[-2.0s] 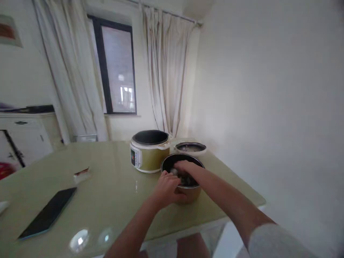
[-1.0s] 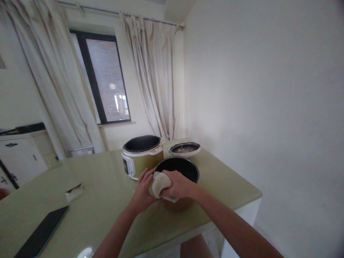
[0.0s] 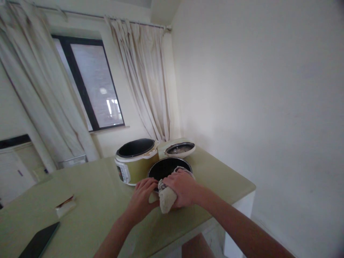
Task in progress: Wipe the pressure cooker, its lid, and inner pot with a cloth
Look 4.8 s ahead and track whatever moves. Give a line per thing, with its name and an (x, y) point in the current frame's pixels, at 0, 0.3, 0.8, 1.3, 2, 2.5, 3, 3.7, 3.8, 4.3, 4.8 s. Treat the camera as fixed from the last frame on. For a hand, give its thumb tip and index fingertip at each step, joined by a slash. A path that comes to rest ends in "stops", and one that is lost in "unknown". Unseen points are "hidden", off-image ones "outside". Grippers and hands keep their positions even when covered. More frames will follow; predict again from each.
beige patterned cloth: (169, 193) (167, 192) (169, 195) (169, 199) (169, 201) (167, 198) (173, 164) (177, 167) (178, 167) (155, 170) (157, 168)
copper-colored inner pot with black lining: (171, 181) (173, 180) (172, 182) (170, 185) (169, 185) (168, 185) (169, 187) (173, 193) stops
left hand: (157, 197)/(160, 188) (159, 196)/(163, 189) (157, 194)/(159, 194) (164, 203)/(165, 202) (162, 204)/(158, 204) (161, 202)/(159, 201) (170, 206)/(158, 203) (169, 211)/(154, 209) (170, 211)/(156, 209) (172, 206)/(158, 208) (171, 206)/(158, 206)
right hand: (168, 206)/(165, 187) (166, 204)/(164, 188) (168, 209)/(168, 190) (169, 214)/(168, 194) (170, 214)/(169, 194) (166, 212)/(165, 194) (174, 169)/(170, 159) (173, 163)/(174, 158) (171, 162)/(175, 158) (146, 175)/(151, 165) (153, 169)/(156, 162)

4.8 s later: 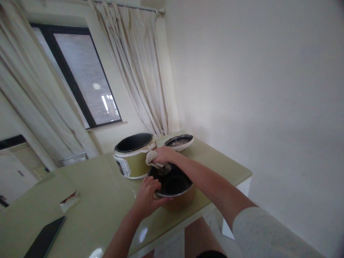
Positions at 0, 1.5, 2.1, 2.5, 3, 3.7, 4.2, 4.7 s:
beige patterned cloth: (156, 161) (180, 184) (169, 184) (173, 176) (199, 173) (189, 158) (182, 194) (166, 197)
copper-colored inner pot with black lining: (172, 183) (174, 179) (171, 179) (168, 176) (170, 175) (171, 175) (169, 171) (168, 170)
left hand: (171, 196)/(159, 197) (176, 194)/(170, 188) (165, 188)/(152, 174) (163, 186)/(157, 178) (172, 186)/(168, 184) (179, 184)/(172, 190) (170, 182)/(175, 170) (167, 200)/(159, 183)
right hand: (152, 163)/(155, 156) (172, 189)/(171, 191) (160, 184)/(155, 181) (176, 180)/(165, 180) (205, 177)/(207, 165) (190, 154)/(186, 154) (182, 196)/(183, 183) (174, 201)/(166, 199)

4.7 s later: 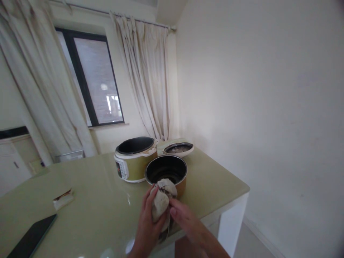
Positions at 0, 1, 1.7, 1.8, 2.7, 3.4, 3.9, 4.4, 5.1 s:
beige patterned cloth: (163, 203) (147, 204) (150, 207) (150, 207) hidden (150, 206) (155, 206) stops
copper-colored inner pot with black lining: (167, 176) (168, 181) (170, 181) (170, 181) (165, 188) (170, 184) (172, 181) stops
left hand: (163, 207)/(156, 188) (149, 189)/(143, 180) (150, 201)/(145, 191) (149, 201)/(144, 191) unknown
right hand: (170, 208)/(163, 206) (164, 193)/(174, 191) (148, 197)/(158, 194) (145, 198)/(157, 193) (153, 207)/(164, 205) (172, 192)/(174, 185) (160, 186)/(170, 191) (158, 185)/(165, 187) (155, 188)/(163, 188)

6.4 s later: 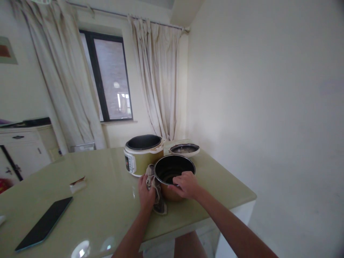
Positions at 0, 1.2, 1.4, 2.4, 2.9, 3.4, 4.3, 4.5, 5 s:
left hand: (152, 180)/(150, 173) (157, 183)/(156, 173) (158, 183)/(159, 175) (153, 180)/(151, 173) (154, 183)/(152, 174) (153, 180)/(150, 173) (149, 178)/(147, 176) (151, 181)/(148, 175) (152, 179)/(150, 174)
right hand: (169, 186)/(177, 186) (175, 178)/(179, 176) (172, 180)/(181, 183) (175, 176)/(184, 184) (151, 183)/(162, 182) (162, 184)/(170, 186) (167, 184)/(172, 188) (155, 181)/(161, 183) (172, 187)/(179, 187)

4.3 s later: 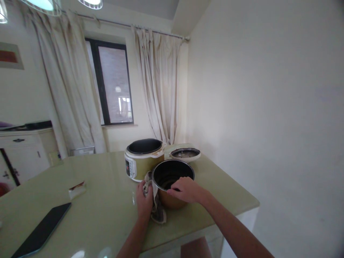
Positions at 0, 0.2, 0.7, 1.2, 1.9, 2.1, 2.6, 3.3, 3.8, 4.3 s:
beige patterned cloth: (154, 196) (152, 194) (156, 198) (154, 198) (157, 200) (157, 206) (159, 206) (174, 214) (163, 214) (164, 213)
copper-colored inner pot with black lining: (173, 183) (173, 182) (175, 184) (174, 183) (174, 181) (175, 178) (177, 180) (185, 177) (188, 173) (190, 167)
left hand: (149, 184)/(147, 181) (151, 187)/(149, 180) (152, 185)/(150, 179) (152, 187)/(149, 179) (155, 189)/(152, 182) (153, 190)/(151, 183) (156, 185)/(155, 181) (174, 206)/(176, 196) (161, 196)/(162, 188) (162, 195)/(162, 189)
right hand: (168, 190)/(173, 194) (156, 187)/(162, 189) (173, 194)/(180, 194) (156, 191)/(163, 192) (159, 184)/(166, 188) (154, 186)/(159, 184) (173, 179)/(179, 187) (171, 180)/(178, 183) (174, 174)/(181, 180) (179, 167)/(186, 172)

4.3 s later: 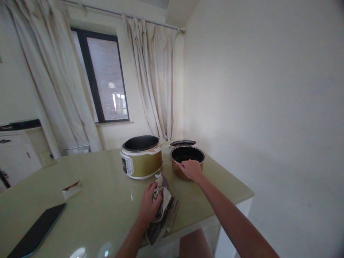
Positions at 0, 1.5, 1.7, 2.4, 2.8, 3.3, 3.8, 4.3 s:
beige patterned cloth: (163, 208) (175, 192) (176, 190) (181, 187) (189, 183) (198, 164) (159, 157) (156, 161)
gold and white pressure cooker body: (141, 157) (143, 157) (143, 157) (148, 177) (156, 186) (155, 175) stops
left hand: (160, 191)/(160, 185) (154, 156)/(148, 146) (149, 155)/(143, 152) (155, 177)/(149, 174) (164, 190)/(155, 185) (148, 181)/(143, 174) (144, 172)/(138, 155) (142, 173)/(137, 154)
right hand: (177, 163)/(183, 168) (176, 187)/(179, 170) (176, 185)/(180, 169) (181, 179)/(187, 166) (186, 177)/(192, 166) (196, 163)/(214, 155) (153, 163)/(153, 154) (152, 165)/(147, 159)

